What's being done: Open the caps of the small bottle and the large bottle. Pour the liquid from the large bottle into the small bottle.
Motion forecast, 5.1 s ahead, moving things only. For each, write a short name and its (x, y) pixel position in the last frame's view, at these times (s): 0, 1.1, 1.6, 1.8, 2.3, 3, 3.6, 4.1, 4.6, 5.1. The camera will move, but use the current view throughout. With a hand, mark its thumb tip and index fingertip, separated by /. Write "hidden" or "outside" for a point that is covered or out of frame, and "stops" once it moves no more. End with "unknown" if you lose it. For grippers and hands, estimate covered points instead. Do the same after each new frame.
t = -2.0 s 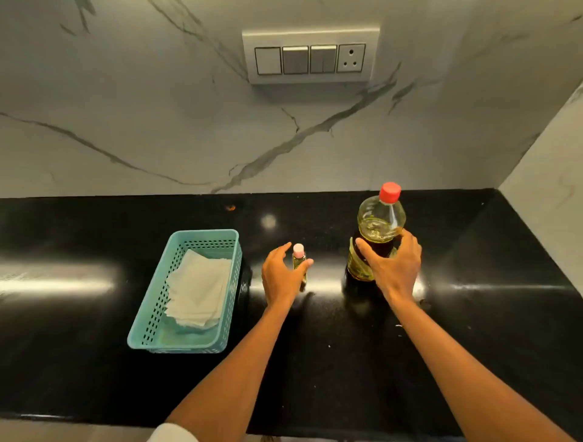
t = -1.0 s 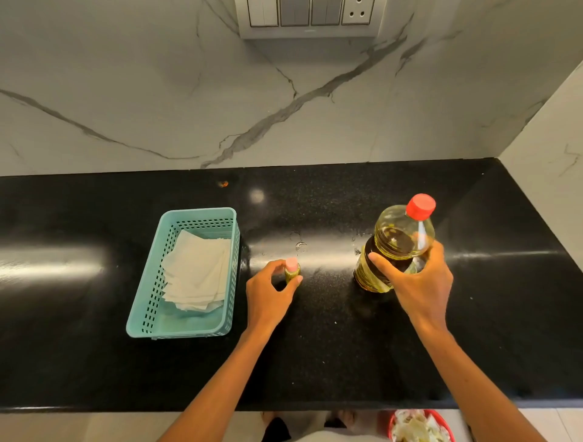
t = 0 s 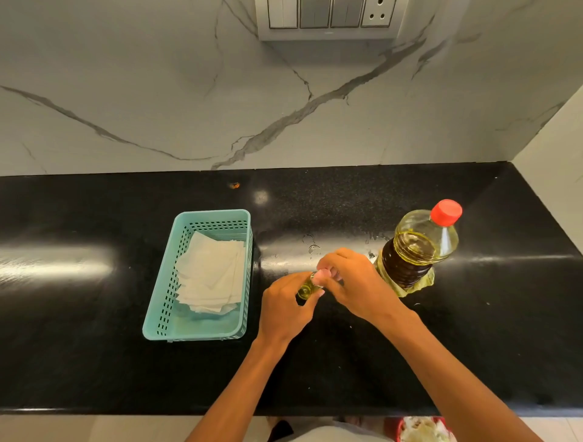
small glass bottle: (308, 288) (302, 282) (299, 280) (299, 280) (299, 280) (299, 280) (299, 280) (299, 280) (300, 279) (334, 231)
large plastic oil bottle: (417, 251) (417, 251) (417, 251) (417, 251) (421, 250) (418, 252) (413, 250) (405, 253) (412, 253) (417, 230)
small pink cap: (322, 276) (328, 260) (337, 284) stops
red bottle cap: (447, 211) (447, 211) (447, 211) (447, 211) (447, 208) (451, 209) (479, 228) (460, 286) stops
left hand: (323, 290)/(314, 274) (313, 284)/(304, 269) (311, 282)/(283, 253) (370, 248)/(348, 217) (450, 246)/(415, 206) (454, 245)/(415, 205) (446, 249)/(404, 201) (311, 295)/(283, 269) (311, 286)/(299, 267) (346, 239)/(336, 219)
right hand: (316, 280)/(316, 269) (336, 271)/(324, 257) (330, 283)/(334, 256) (429, 199)/(445, 186) (435, 223)/(434, 206) (436, 228)/(426, 200) (469, 237)/(469, 220) (450, 285)/(463, 274) (391, 253)/(428, 231) (398, 253)/(418, 210)

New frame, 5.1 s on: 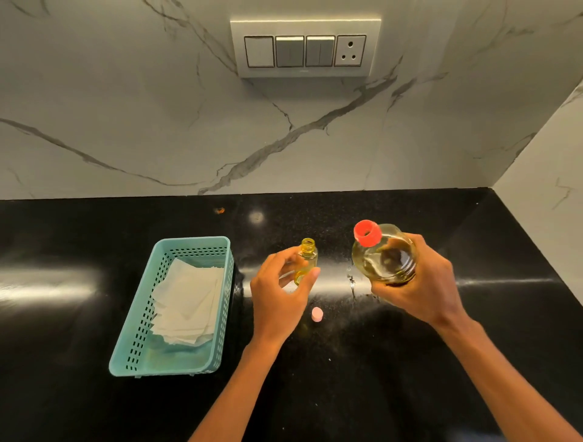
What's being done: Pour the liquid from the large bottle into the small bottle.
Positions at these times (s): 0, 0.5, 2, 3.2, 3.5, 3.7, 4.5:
small glass bottle: (305, 262) (316, 265) (319, 286) (322, 292) stops
large plastic oil bottle: (392, 259) (408, 264) (444, 251) (452, 253) stops
left hand: (317, 270)/(306, 250) (330, 274)/(318, 249) (336, 296)/(320, 268) (337, 300)/(322, 274) (338, 302)/(323, 276) stops
right hand: (371, 284)/(390, 240) (383, 298)/(394, 242) (423, 298)/(422, 233) (437, 301)/(432, 235) (440, 304)/(435, 235) (441, 304)/(434, 236) (443, 307)/(438, 237)

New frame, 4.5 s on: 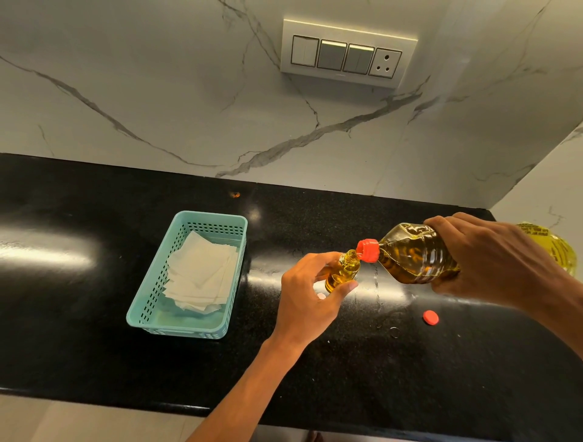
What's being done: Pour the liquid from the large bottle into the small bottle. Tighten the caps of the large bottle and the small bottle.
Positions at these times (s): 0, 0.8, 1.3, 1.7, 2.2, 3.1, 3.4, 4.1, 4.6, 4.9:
small glass bottle: (343, 272) (343, 271) (342, 270) (342, 271) (331, 282) (280, 283) stops
large plastic oil bottle: (460, 252) (459, 252) (459, 252) (449, 258) (421, 284) (406, 279) (402, 280) (405, 277) (409, 276) (410, 276)
red bottle cap: (431, 317) (431, 317) (431, 317) (431, 317) (431, 317) (431, 317) (431, 317) (471, 231) (456, 235) (450, 236)
left hand: (358, 278)/(345, 256) (358, 279)/(346, 255) (358, 279)/(346, 255) (357, 281)/(344, 256) (343, 292)/(334, 268) (288, 292)/(281, 273) (287, 298)/(268, 274) (447, 274)/(422, 235) (449, 271)/(432, 237) (450, 269)/(433, 241)
right hand: (446, 295)/(449, 232) (445, 293)/(447, 233) (445, 294)/(446, 233) (435, 299)/(437, 239) (408, 321)/(411, 263) (385, 276)/(421, 259) (448, 311)/(458, 299) (467, 246)/(467, 223) (446, 243)/(447, 234) (438, 236)/(446, 238)

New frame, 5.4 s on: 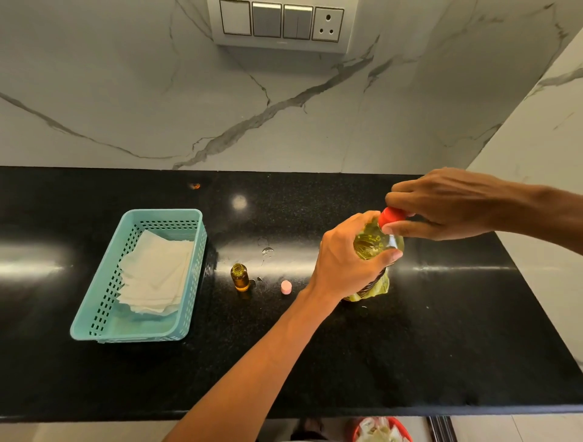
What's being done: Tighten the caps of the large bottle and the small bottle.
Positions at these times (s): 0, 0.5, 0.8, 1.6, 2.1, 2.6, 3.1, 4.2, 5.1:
large plastic oil bottle: (373, 255) (372, 255) (372, 256) (370, 257) (370, 259) (365, 255) (354, 210) (350, 196) (350, 196)
small pink cap: (286, 287) (286, 287) (286, 287) (286, 287) (286, 287) (286, 287) (286, 287) (250, 257) (239, 268)
red bottle cap: (393, 216) (390, 216) (386, 212) (391, 217) (394, 219) (391, 216) (373, 162) (360, 145) (360, 145)
left hand: (399, 247)/(384, 218) (397, 247)/(383, 218) (401, 247)/(384, 220) (395, 252)/(381, 227) (397, 255)/(380, 212) (303, 318)/(303, 302) (256, 343)/(259, 333) (250, 288)/(234, 262) (247, 278)/(244, 265)
right hand: (388, 220)/(399, 218) (379, 218)/(391, 206) (391, 209)/(372, 210) (377, 207)/(402, 217) (429, 217)/(417, 247) (343, 283)/(374, 258) (334, 229)/(365, 213) (250, 262)/(246, 248) (233, 272)/(231, 264)

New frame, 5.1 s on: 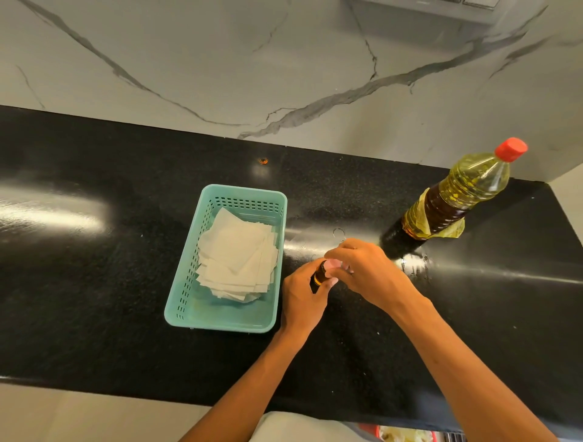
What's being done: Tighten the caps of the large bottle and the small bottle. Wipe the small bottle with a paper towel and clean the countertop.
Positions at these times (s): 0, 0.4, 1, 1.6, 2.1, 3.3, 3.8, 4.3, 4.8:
white paper towel: (237, 247) (237, 247) (237, 247) (237, 247) (237, 247) (237, 247) (225, 241) (292, 223) (344, 269)
left hand: (338, 277)/(334, 262) (337, 278)/(331, 263) (336, 277)/(333, 265) (338, 277)/(334, 264) (339, 276)/(334, 264) (331, 307)/(322, 284) (338, 313)/(323, 275) (289, 242)/(265, 211) (348, 266)/(342, 256)
right hand: (329, 270)/(325, 260) (315, 270)/(344, 263) (324, 274)/(342, 272) (326, 283)/(337, 262) (329, 278)/(331, 264) (243, 267)/(235, 254) (239, 243)/(240, 244) (320, 226)/(324, 221) (354, 280)/(355, 257)

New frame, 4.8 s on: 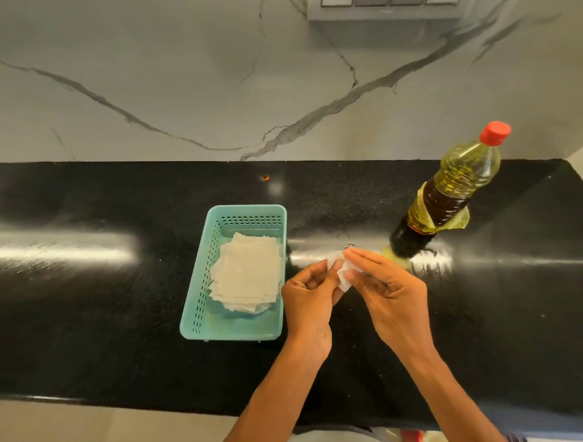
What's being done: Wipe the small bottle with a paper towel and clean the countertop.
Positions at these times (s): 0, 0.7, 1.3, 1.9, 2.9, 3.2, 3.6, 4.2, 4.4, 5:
white paper towel: (342, 271) (324, 273) (341, 269) (341, 260) (348, 280) hidden hidden hidden hidden hidden
left hand: (344, 268)/(339, 258) (341, 284)/(333, 275) (344, 261)/(332, 249) (341, 264)/(336, 251) (339, 263)/(333, 249) (334, 265)/(334, 250) (334, 265)/(334, 248) (342, 264)/(334, 251) (339, 267)/(335, 250) (335, 267)/(331, 245)
right hand: (350, 281)/(348, 258) (346, 300)/(339, 271) (354, 268)/(352, 262) (346, 260)/(352, 254) (357, 276)/(358, 270) (343, 273)/(340, 268) (340, 260)/(336, 256) (352, 270)/(352, 265) (345, 266)/(342, 261) (341, 273)/(336, 268)

